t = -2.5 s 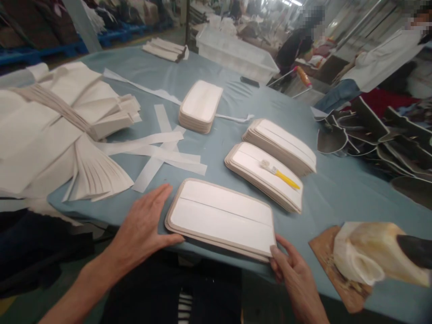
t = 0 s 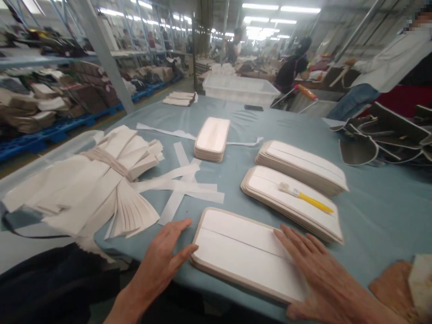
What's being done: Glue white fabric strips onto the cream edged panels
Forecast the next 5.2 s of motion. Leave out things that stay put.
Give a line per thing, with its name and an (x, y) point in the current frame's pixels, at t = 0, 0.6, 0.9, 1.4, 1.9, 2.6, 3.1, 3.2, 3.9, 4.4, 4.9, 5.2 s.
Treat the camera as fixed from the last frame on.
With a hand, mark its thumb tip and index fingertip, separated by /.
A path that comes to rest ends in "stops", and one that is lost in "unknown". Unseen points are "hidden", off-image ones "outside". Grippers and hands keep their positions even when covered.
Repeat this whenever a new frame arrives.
cream-edged white panel: (248, 252) (243, 245) stops
white fabric strip: (180, 192) (180, 192) (179, 190) (179, 192) (175, 184) (212, 219) (257, 263) (254, 264) (245, 255) (238, 249) stops
left hand: (192, 242)/(190, 222) (180, 173)/(176, 167) (177, 171)/(175, 171) (190, 176)/(182, 172) (187, 163)/(184, 167) (221, 241)/(220, 252) outside outside (195, 261)/(200, 252) (196, 259)/(201, 250) (190, 256)/(194, 246) (188, 253)/(192, 243)
right hand: (290, 296)/(275, 234) (262, 241)/(255, 212) (254, 234)/(249, 211) (239, 217)/(235, 203) (245, 218)/(240, 206) (212, 211)/(209, 220) (229, 244)/(234, 255) (230, 245)/(236, 256) (219, 231)/(228, 242) (219, 231)/(229, 243) (222, 231)/(230, 240) (221, 231)/(230, 239)

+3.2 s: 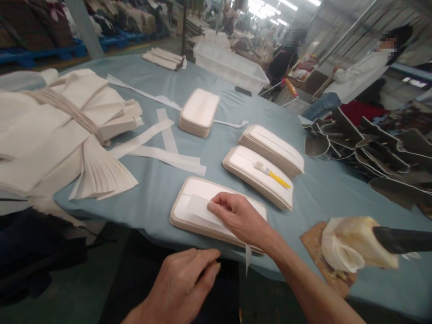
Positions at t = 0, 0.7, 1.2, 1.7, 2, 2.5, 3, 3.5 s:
white fabric strip: (226, 221) (221, 216) (214, 213) (215, 212) (214, 211) (214, 209) (217, 210) (218, 209)
left hand: (214, 265)/(223, 263) (174, 220)/(179, 212) (174, 219)/(180, 211) (168, 217)/(173, 208) (166, 214)/(171, 205) (176, 206)/(182, 197) (185, 212)/(190, 204) (184, 215)/(192, 203)
right hand: (208, 206)/(212, 215) (198, 197)/(205, 206) (198, 197)/(206, 207) (200, 197)/(207, 205) (199, 198)/(207, 205) (198, 197)/(206, 204) (197, 195)/(204, 203) (225, 207)/(232, 214)

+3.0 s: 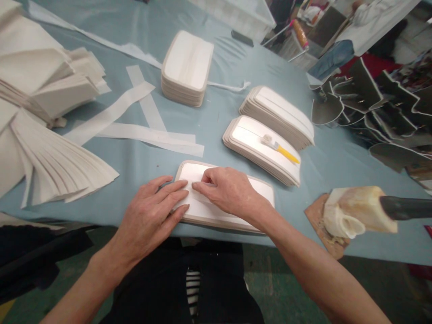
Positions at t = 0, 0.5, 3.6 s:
white fabric strip: (219, 196) (224, 195) (230, 192)
right hand: (195, 184)/(205, 190) (230, 195)/(239, 202) (269, 196)/(271, 197)

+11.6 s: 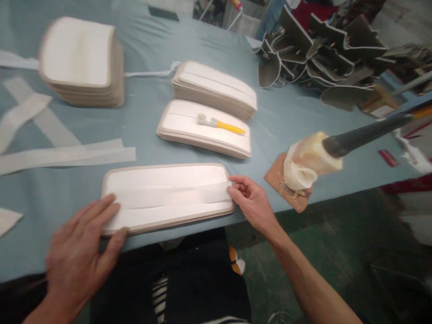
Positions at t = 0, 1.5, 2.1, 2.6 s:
right hand: (225, 188)/(227, 182) (229, 183)/(231, 173) (231, 181)/(232, 168) (231, 181)/(231, 167)

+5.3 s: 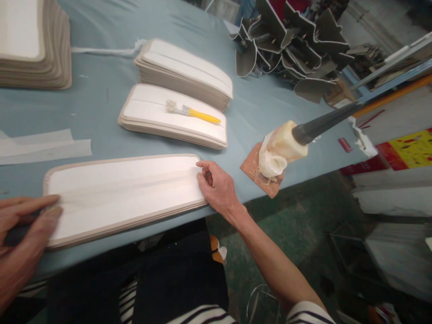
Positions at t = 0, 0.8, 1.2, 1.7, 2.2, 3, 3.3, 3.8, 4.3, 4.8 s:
white fabric strip: (134, 191) (135, 188) (127, 192) (114, 199) stops
right hand: (202, 175)/(196, 166) (205, 175)/(198, 169) (199, 179)/(191, 180) (163, 210)/(166, 176) (161, 221)/(171, 180) (171, 214)/(183, 177) (169, 215)/(181, 177) (160, 222)/(172, 179) (142, 236)/(151, 184) (145, 240)/(148, 189)

